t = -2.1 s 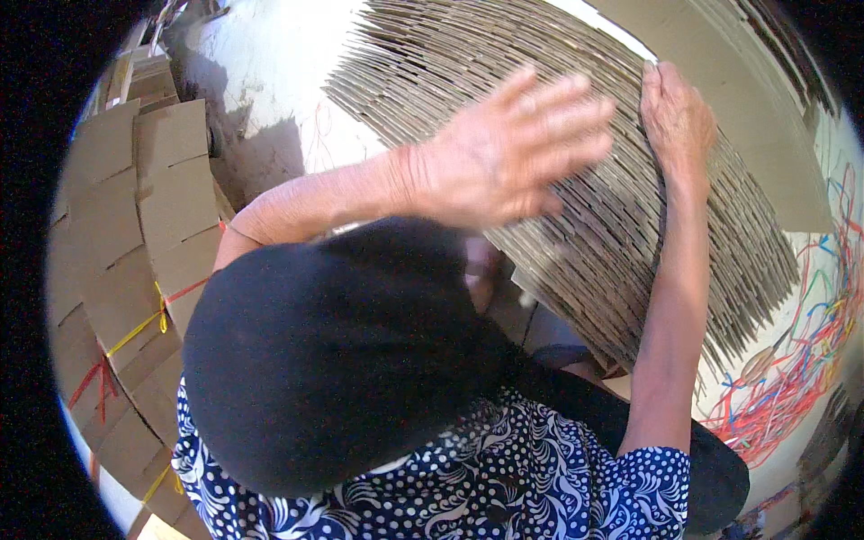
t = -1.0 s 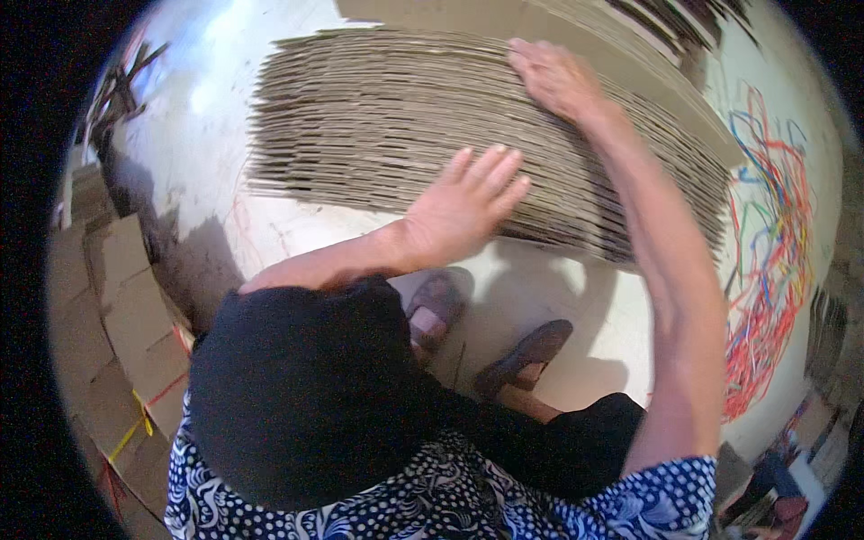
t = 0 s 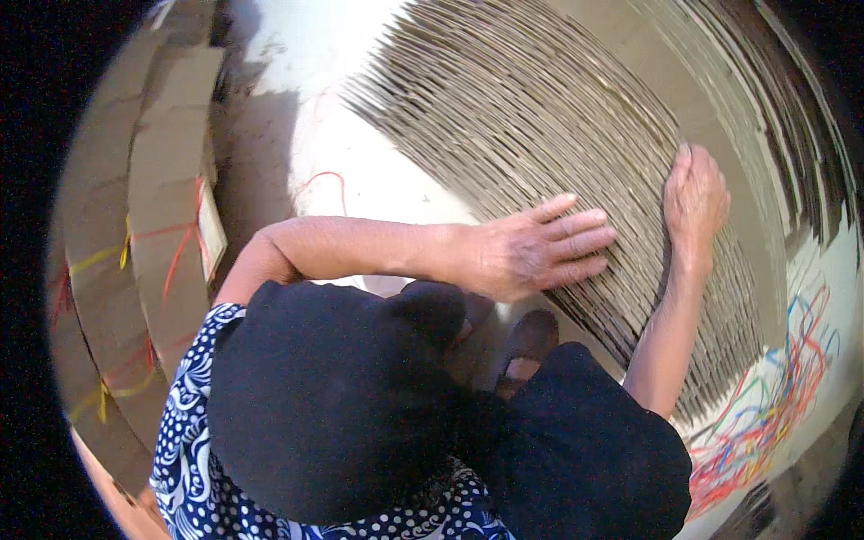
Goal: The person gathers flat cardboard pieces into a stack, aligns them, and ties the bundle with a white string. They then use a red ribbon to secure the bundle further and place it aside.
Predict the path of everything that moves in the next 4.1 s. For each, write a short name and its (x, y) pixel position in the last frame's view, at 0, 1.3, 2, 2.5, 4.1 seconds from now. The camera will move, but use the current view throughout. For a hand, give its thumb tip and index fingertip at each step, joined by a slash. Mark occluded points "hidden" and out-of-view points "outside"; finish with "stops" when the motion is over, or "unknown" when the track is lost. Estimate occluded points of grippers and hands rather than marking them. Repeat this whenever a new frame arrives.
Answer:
stack of flat cardboard pieces: (560, 169) (542, 159) (547, 147) (561, 191) (563, 127)
left hand: (543, 287)/(598, 263) (393, 45)/(379, 13) (428, 25)/outside (527, 252)/(548, 270) (551, 219)/(576, 205)
right hand: (685, 149)/(690, 158) (682, 153)/(689, 158) (683, 160)/(691, 165) (679, 145)/(687, 154) (701, 152)/(688, 141)

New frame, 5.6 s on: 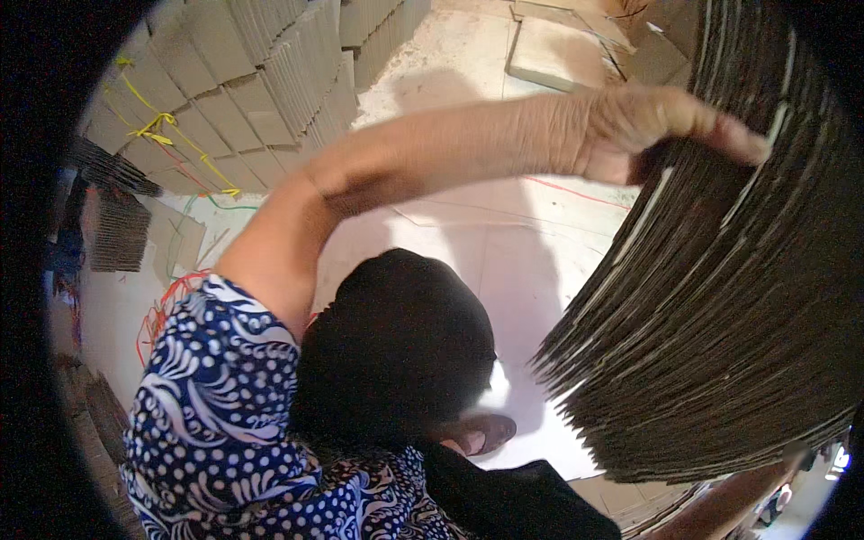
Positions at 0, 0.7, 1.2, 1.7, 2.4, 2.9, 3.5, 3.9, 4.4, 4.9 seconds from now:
stack of flat cardboard pieces: (736, 277) (620, 336) (591, 375) (585, 413) (559, 397) (551, 404) (573, 416) (595, 422) (589, 430) (606, 383)
white string: (521, 218) (521, 218) (521, 218) (521, 218) (587, 330) (581, 342) (609, 369) (692, 355) (715, 400) (617, 343)
left hand: (752, 149)/(759, 168) (553, 316)/(567, 332) (436, 263)/(454, 254) (632, 336)/(656, 276) (609, 326)/(639, 268) (634, 323)/(635, 256) (642, 343)/(652, 280) (657, 350)/(667, 290) (658, 360)/(658, 322) (508, 264)/(510, 255)
right hand: (706, 410)/(709, 393) (687, 395)/(705, 379) (635, 353)/(664, 327) (671, 366)/(692, 337) (621, 380)/(624, 373) (637, 363)/(641, 352) (682, 415)/(674, 395) (695, 412)/(679, 405) (698, 456)/(682, 453) (611, 400)/(612, 392)

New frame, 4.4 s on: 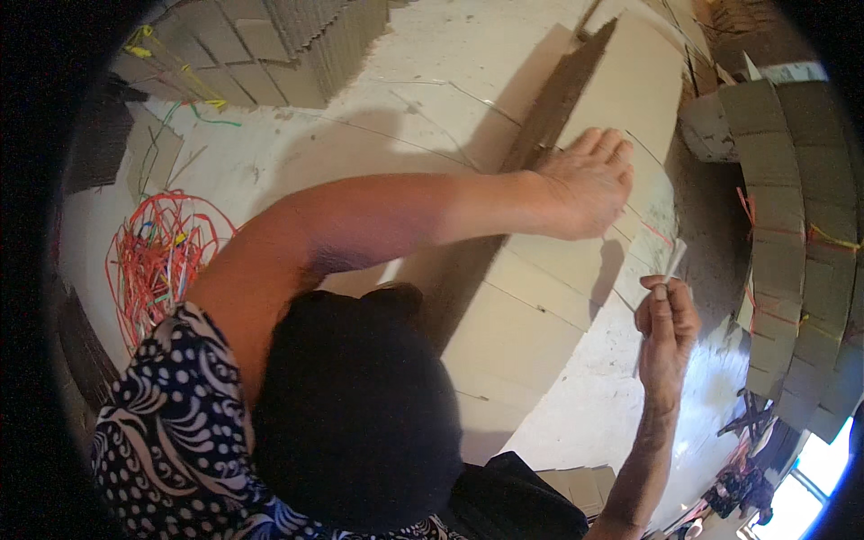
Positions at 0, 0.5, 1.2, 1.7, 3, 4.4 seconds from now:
stack of flat cardboard pieces: (553, 256) (563, 201) stops
white string: (671, 267) (562, 194) (569, 228) (579, 238) (544, 218) (514, 184)
left hand: (614, 209)/(613, 177) (488, 127)/(489, 123) (420, 183)/(439, 181) (448, 140)/(447, 141) (475, 218)/(466, 222) (507, 208)/(515, 199)
right hand: (656, 289)/(641, 285) (570, 218)/(572, 215) (581, 242)/(581, 238) (598, 249)/(595, 249) (563, 238)/(568, 228) (519, 207)/(519, 210)

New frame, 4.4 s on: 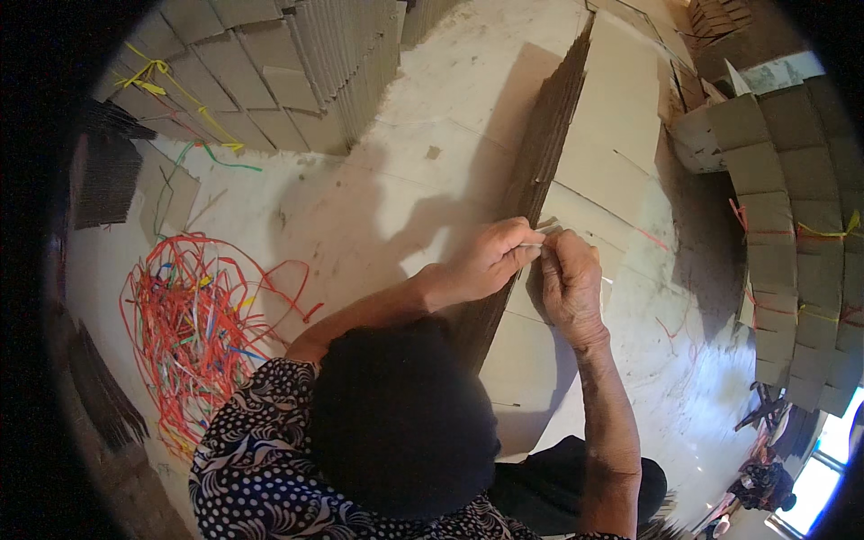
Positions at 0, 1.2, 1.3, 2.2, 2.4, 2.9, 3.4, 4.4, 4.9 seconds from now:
left hand: (537, 251)/(543, 243) (526, 230)/(536, 240) (525, 231)/(535, 244) (530, 243)/(537, 234) (541, 231)/(539, 236) (539, 226)/(541, 236) (541, 242)/(539, 251) (543, 233)/(539, 237) (527, 244)/(530, 246)

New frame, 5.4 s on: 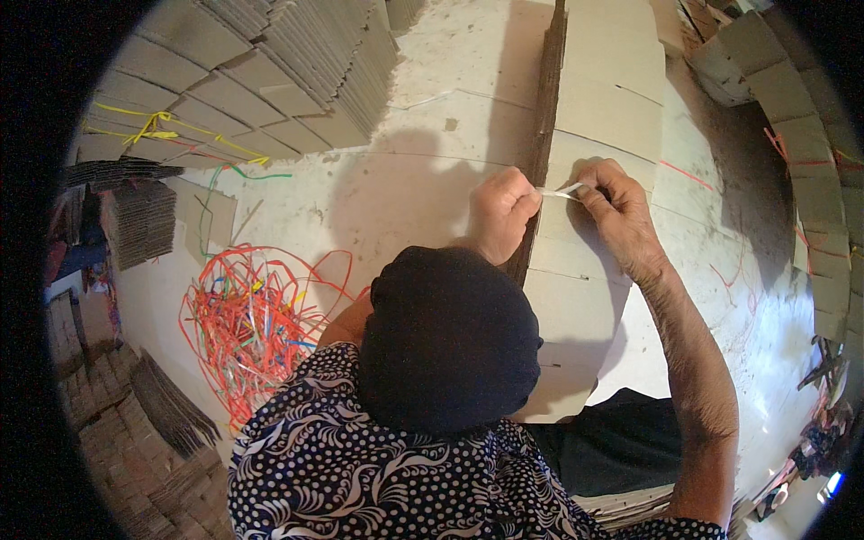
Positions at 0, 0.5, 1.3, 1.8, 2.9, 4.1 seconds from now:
white string: (558, 192) (544, 196) (563, 206) (542, 189) (567, 168) (554, 161)
left hand: (535, 193)/(526, 203) (530, 194)/(533, 203) (551, 209)/(540, 211) (543, 225)/(540, 224) (553, 179)/(558, 166) (557, 179)/(553, 179)
right hand: (584, 189)/(581, 190) (571, 182)/(565, 189) (575, 180)/(589, 197) (604, 198)/(603, 192) (601, 164)/(611, 175) (542, 157)/(550, 161)

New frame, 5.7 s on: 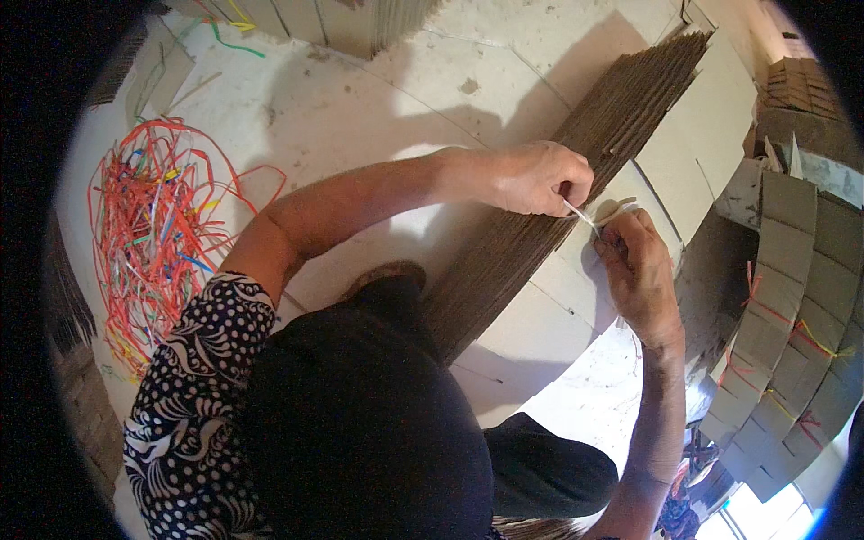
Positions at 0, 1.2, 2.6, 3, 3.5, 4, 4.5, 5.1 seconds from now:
white string: (582, 216) (577, 163) (592, 220) (594, 215) (585, 219) (600, 211) (588, 218) (573, 207)
left hand: (567, 215)/(568, 205) (545, 159)/(545, 162) (576, 219)/(587, 211) (583, 212)/(592, 215) (580, 214)/(574, 212) (583, 205)/(585, 204) (565, 206)/(564, 210) (551, 205)/(542, 216)
right hand: (606, 244)/(611, 238) (696, 316)/(692, 306) (588, 224)/(590, 226) (592, 229)/(588, 227) (599, 220)/(594, 225) (600, 224)/(594, 202) (597, 227)/(594, 222) (615, 214)/(604, 220)

